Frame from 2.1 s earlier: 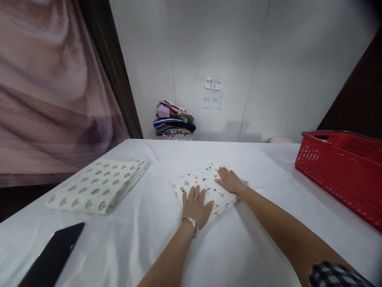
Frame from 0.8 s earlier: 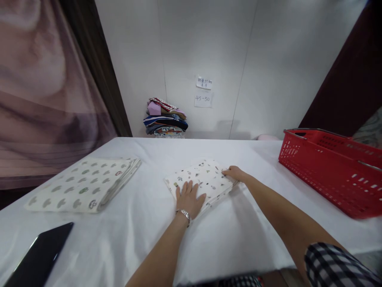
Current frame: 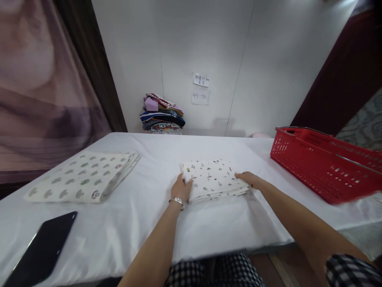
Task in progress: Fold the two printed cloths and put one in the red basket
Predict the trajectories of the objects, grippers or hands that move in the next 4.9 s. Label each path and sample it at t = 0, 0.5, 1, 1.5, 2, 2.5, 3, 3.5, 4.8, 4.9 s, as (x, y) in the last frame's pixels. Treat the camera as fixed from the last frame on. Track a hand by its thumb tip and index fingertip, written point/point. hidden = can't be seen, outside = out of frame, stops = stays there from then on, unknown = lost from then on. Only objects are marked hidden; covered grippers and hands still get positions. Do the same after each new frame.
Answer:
white cloth with small colorful prints: (212, 179) (210, 178) (209, 180) (206, 180) stops
left hand: (191, 180)/(183, 174) (187, 176)/(177, 168) (187, 179)/(181, 172) (205, 198)/(204, 185) (220, 201)/(221, 190) (219, 201)/(220, 191) (219, 201)/(220, 191) (220, 200)/(222, 192) (229, 196)/(230, 195) (229, 196)/(230, 195)
right hand: (234, 175)/(237, 179) (230, 178)/(232, 179) (227, 181)/(233, 175) (227, 181)/(235, 176) (242, 192)/(237, 187) (242, 196)/(234, 192) (240, 196)/(233, 193) (241, 200)/(233, 196) (240, 200)/(237, 194) (240, 201)/(239, 198)

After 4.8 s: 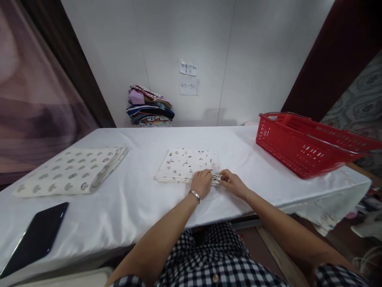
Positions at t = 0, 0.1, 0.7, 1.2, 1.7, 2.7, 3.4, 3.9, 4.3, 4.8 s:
left hand: (211, 179)/(212, 178) (211, 179)/(212, 178) (210, 180)/(211, 182) (210, 181)/(211, 183) (209, 181)/(210, 182) (207, 182)/(210, 180) (199, 181)/(202, 181) (191, 184)/(195, 178) (191, 182)/(195, 179) (188, 168)/(186, 165)
right hand: (220, 182)/(219, 176) (220, 182)/(220, 180) (221, 180)/(216, 178) (220, 180)/(216, 178) (220, 185)/(215, 179) (218, 182)/(216, 182) (217, 184)/(212, 182) (219, 184)/(214, 182) (206, 173)/(203, 165) (202, 186)/(201, 172)

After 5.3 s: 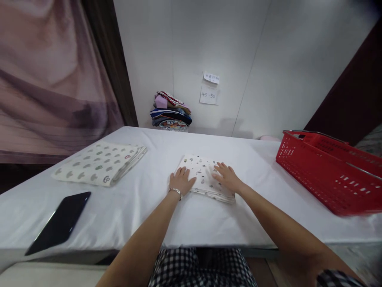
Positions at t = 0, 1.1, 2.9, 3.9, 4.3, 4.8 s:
left hand: (195, 177)/(190, 170) (196, 168)/(189, 161) (182, 166)/(177, 171) (187, 175)/(183, 170) (188, 174)/(184, 170) (190, 177)/(187, 171)
right hand: (214, 176)/(214, 168) (216, 169)/(219, 162) (230, 178)/(229, 185) (235, 176)/(235, 178) (238, 173)/(241, 168) (220, 179)/(221, 172)

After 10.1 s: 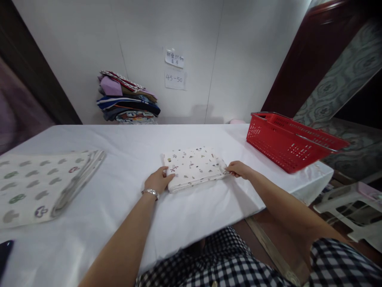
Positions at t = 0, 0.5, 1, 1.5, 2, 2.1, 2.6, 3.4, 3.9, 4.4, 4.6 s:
left hand: (174, 174)/(168, 169) (174, 174)/(168, 170) (174, 174)/(168, 169) (173, 174)/(168, 169) (192, 184)/(190, 181) (190, 183)/(190, 183) (189, 182)/(185, 187) (189, 184)/(188, 186) (185, 177)/(178, 186) (185, 182)/(181, 186) (181, 172)/(181, 174)
right hand: (225, 169)/(230, 169) (223, 170)/(228, 172) (223, 170)/(227, 171) (225, 170)/(228, 169) (224, 170)/(228, 171) (225, 170)/(228, 171) (225, 170)/(228, 172) (209, 174)/(208, 165) (204, 160)/(204, 152) (203, 163)/(204, 156) (203, 163)/(204, 156)

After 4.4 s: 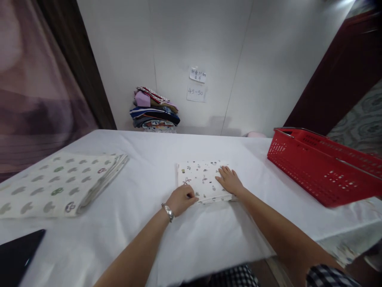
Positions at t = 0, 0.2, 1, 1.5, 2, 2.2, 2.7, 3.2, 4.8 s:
white cloth with small colorful prints: (207, 181) (207, 181) (207, 181) (207, 181) (207, 181) (207, 181) (208, 179) (203, 187) (218, 181)
left hand: (197, 198)/(192, 201) (194, 186)/(194, 188) (196, 180)/(189, 171) (198, 180)/(190, 171) (197, 188)/(192, 179) (191, 188)/(183, 180) (188, 185)/(177, 183) (179, 180)/(168, 176) (184, 167)/(180, 166)
right hand: (217, 177)/(219, 170) (217, 178)/(218, 170) (217, 178)/(218, 171) (210, 189)/(210, 180) (213, 186)/(211, 179) (229, 179)/(229, 171) (234, 178)/(237, 173) (231, 196)/(233, 182) (232, 169)/(232, 172)

